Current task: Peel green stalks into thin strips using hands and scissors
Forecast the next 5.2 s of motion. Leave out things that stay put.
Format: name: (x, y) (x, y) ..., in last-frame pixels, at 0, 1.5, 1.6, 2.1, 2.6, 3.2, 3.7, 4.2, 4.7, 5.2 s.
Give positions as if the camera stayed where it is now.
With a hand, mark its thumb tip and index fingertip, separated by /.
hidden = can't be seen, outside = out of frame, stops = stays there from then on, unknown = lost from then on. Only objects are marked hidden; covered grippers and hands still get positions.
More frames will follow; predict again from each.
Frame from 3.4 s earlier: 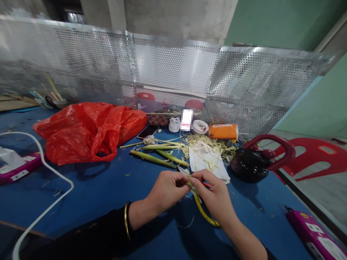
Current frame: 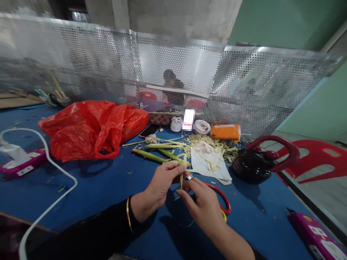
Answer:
pale green folded stalk strip: (183, 170) (189, 171) (188, 171) (187, 169) (192, 181) (192, 182) (193, 187) (190, 176) (189, 183) (189, 175)
left hand: (189, 166)/(187, 170) (196, 175)/(192, 172) (196, 175)/(192, 172) (191, 172)/(190, 173) (198, 181)/(192, 189) (195, 191)/(192, 197) (200, 203)/(197, 207) (192, 171)/(193, 180) (198, 180)/(193, 189) (196, 176)/(194, 184)
right hand: (182, 189)/(184, 194) (196, 175)/(195, 179) (194, 177)/(194, 184) (195, 176)/(194, 185) (196, 174)/(200, 185) (192, 178)/(191, 177) (192, 179)/(193, 185) (203, 169)/(199, 181) (194, 173)/(196, 183) (202, 170)/(200, 175)

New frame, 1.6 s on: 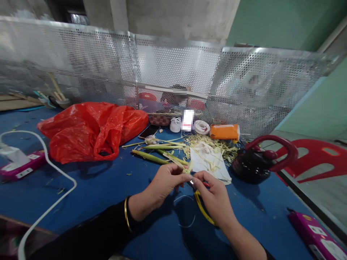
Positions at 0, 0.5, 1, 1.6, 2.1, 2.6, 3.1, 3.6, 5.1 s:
pale green folded stalk strip: (188, 172) (186, 169) (191, 181) (191, 182) (193, 187) (189, 176) (188, 183) (188, 175) (185, 169)
left hand: (195, 176)/(191, 172) (191, 173)/(189, 174) (197, 181)/(191, 190) (194, 192)/(192, 198) (199, 204)/(197, 207) (192, 171)/(192, 180) (197, 180)/(192, 189) (196, 176)/(194, 184) (191, 174)/(190, 172)
right hand: (193, 177)/(194, 185) (194, 177)/(194, 185) (195, 175)/(200, 185) (191, 179)/(190, 178) (192, 180)/(193, 185) (202, 169)/(199, 182) (193, 174)/(196, 184) (201, 170)/(200, 175) (200, 172)/(200, 172)

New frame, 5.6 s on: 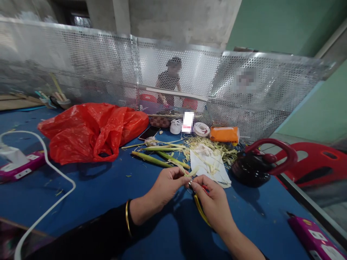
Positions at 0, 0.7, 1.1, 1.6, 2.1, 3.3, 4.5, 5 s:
pale green folded stalk strip: (189, 176) (192, 186) (194, 186) (194, 189) (192, 189) (181, 164) (184, 169) (180, 161)
left hand: (196, 178)/(191, 181) (194, 177)/(194, 192) (195, 190)/(194, 204) (198, 188)/(194, 201) (196, 186)/(189, 200) (182, 161)/(180, 167) (188, 168)/(185, 176) (181, 154)/(184, 166)
right hand: (193, 182)/(192, 188) (200, 178)/(196, 178) (193, 182)/(194, 186) (199, 176)/(196, 178) (192, 180)/(189, 185) (204, 172)/(199, 171) (186, 160)/(188, 170) (185, 162)/(183, 168)

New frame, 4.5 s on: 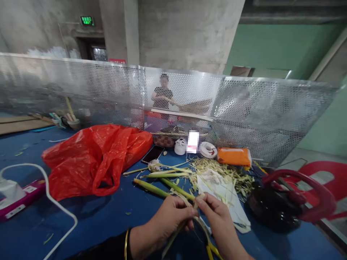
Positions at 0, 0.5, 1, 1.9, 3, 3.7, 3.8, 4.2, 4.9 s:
pale green folded stalk strip: (194, 209) (189, 199) (190, 197) (195, 207) (196, 218) (187, 204) (187, 202) (187, 202) (190, 203)
left hand: (200, 211)/(196, 221) (191, 191)/(194, 205) (192, 196)/(190, 199) (199, 205)/(197, 214) (205, 230)/(202, 239) (190, 203)/(193, 207) (190, 201)/(194, 206) (192, 202)/(196, 204) (194, 203)/(197, 206)
right hand: (197, 198)/(199, 211) (195, 201)/(193, 207) (196, 203)/(196, 213) (203, 191)/(205, 199) (194, 206)/(193, 216) (195, 214)/(190, 216) (195, 214)/(189, 214) (193, 222)/(183, 214) (196, 210)/(191, 212)

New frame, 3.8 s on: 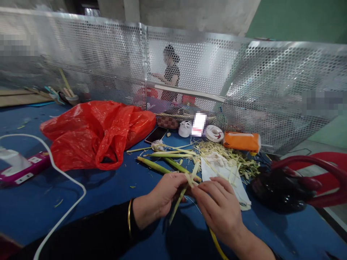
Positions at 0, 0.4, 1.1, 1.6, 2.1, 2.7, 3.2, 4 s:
pale green folded stalk strip: (190, 181) (191, 180) (194, 181) (195, 180) (195, 181) (187, 173) (191, 177) (199, 184)
left hand: (194, 180)/(197, 184) (196, 181)/(199, 183) (198, 182)/(200, 184) (201, 187)/(201, 186) (200, 190)/(199, 186) (191, 172)/(190, 175) (195, 177)/(193, 183) (201, 187)/(201, 195)
right hand: (199, 192)/(192, 191) (196, 199)/(185, 190) (199, 188)/(194, 189) (201, 180)/(204, 191) (199, 181)/(198, 187) (196, 188)/(197, 186) (201, 191)/(193, 191) (206, 181)/(204, 183)

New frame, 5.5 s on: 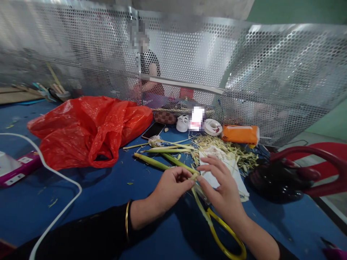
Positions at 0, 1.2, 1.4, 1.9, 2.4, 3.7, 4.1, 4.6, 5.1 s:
pale green folded stalk strip: (195, 179) (191, 171) (192, 173) (193, 173) (194, 175) (199, 190) (200, 192) (204, 200) (204, 197)
left hand: (198, 181)/(194, 181) (194, 173)/(187, 173) (195, 174)/(189, 174) (194, 174)/(188, 174) (196, 177)/(191, 176) (193, 193)/(197, 197) (193, 195)/(196, 197) (202, 207)/(201, 205) (209, 202)/(199, 201)
right hand: (202, 175)/(200, 173) (207, 174)/(202, 176) (205, 171)/(205, 181) (201, 177)/(203, 187) (198, 176)/(202, 187) (197, 177)/(198, 185) (196, 178)/(197, 187) (204, 169)/(205, 177) (210, 164)/(212, 172)

